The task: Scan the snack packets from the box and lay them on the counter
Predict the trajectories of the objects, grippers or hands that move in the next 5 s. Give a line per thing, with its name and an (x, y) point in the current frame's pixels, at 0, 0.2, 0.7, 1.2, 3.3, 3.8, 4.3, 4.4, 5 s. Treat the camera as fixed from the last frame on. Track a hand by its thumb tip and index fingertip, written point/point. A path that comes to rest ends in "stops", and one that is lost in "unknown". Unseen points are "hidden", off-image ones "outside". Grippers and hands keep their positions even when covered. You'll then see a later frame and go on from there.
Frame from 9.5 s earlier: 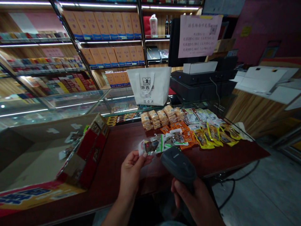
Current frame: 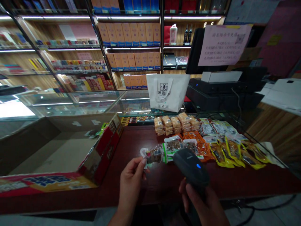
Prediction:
black handheld barcode scanner: (191, 168) (180, 174) (179, 172) (190, 168) hidden hidden (197, 162) (199, 161) (216, 172)
clear snack packet with green and white edges: (154, 155) (153, 154) (153, 152) (158, 143) hidden hidden hidden hidden hidden
clear snack packet with green and white edges: hidden hidden hidden hidden (91, 137) (79, 123) (153, 158) (170, 168) (183, 178)
left hand: (147, 160)/(146, 162) (146, 159)/(145, 160) (146, 157)/(146, 160) (154, 147)/(152, 148) (94, 127)/(92, 126) (76, 114)/(74, 114) (139, 160)/(138, 145) (156, 170)/(153, 156) (175, 176)/(173, 174)
right hand: (185, 183)/(180, 191) (178, 189)/(174, 198) (175, 186)/(174, 197) (188, 180)/(186, 191) unknown

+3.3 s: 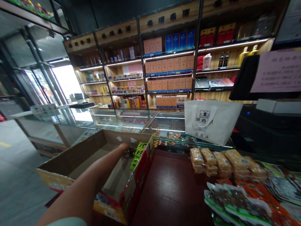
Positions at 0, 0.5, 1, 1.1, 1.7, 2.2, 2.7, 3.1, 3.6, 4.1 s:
clear snack packet with green and white edges: (130, 152) (127, 138) (218, 223) outside outside outside (221, 211) (220, 209) (234, 193) (254, 182)
left hand: (135, 142)/(132, 141) (127, 130)/(125, 129) (198, 218)/(194, 192) outside/(215, 218) outside outside (215, 219)/(205, 211) (214, 217)/(205, 211) (227, 186)/(218, 183) (250, 176)/(253, 181)

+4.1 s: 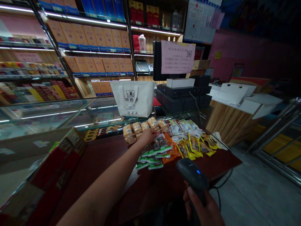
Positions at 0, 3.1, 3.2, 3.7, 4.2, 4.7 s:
black handheld barcode scanner: (192, 175) (164, 178) (165, 173) (174, 170) (176, 167) (157, 183)
clear snack packet with green and white edges: hidden (126, 176) (136, 180) (142, 190) (147, 192) (129, 166)
left hand: (157, 135)/(159, 138) (119, 183)/(121, 172) (123, 186)/(128, 179) (123, 195)/(124, 173) (138, 202)/(141, 201) (124, 174)/(125, 174)
right hand: (188, 185)/(186, 199) (156, 195)/(157, 203) (157, 190)/(157, 197) (158, 190)/(163, 176) (161, 185)/(164, 175) (154, 203)/(151, 215)

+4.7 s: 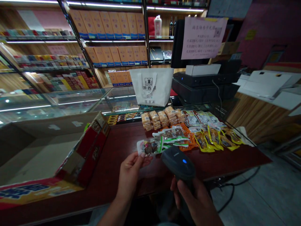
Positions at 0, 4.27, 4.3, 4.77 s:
black handheld barcode scanner: (178, 164) (182, 153) (184, 152) (188, 147)
lime green snack packet: hidden (138, 142) (142, 145) (164, 159)
left hand: (147, 153)/(147, 154) (131, 148)/(125, 152) (135, 151)/(129, 155) (156, 163)/(151, 166)
right hand: (177, 180)/(173, 190) (172, 165)/(171, 168) (172, 165)/(171, 168) (175, 160)/(178, 166)

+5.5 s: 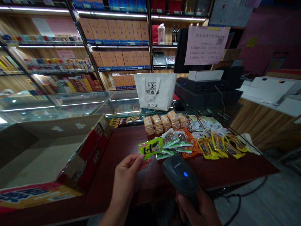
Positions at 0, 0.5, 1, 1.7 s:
black handheld barcode scanner: (180, 176) (183, 174) (204, 174) (258, 180)
lime green snack packet: (151, 148) (145, 143) (141, 140) (206, 164)
left hand: (146, 155)/(145, 157) (141, 150)/(139, 152) (134, 143)/(133, 142) (196, 157)/(194, 160)
right hand: (178, 193)/(180, 201) (182, 188)/(182, 199) (204, 186)/(200, 198) (249, 188)/(236, 184)

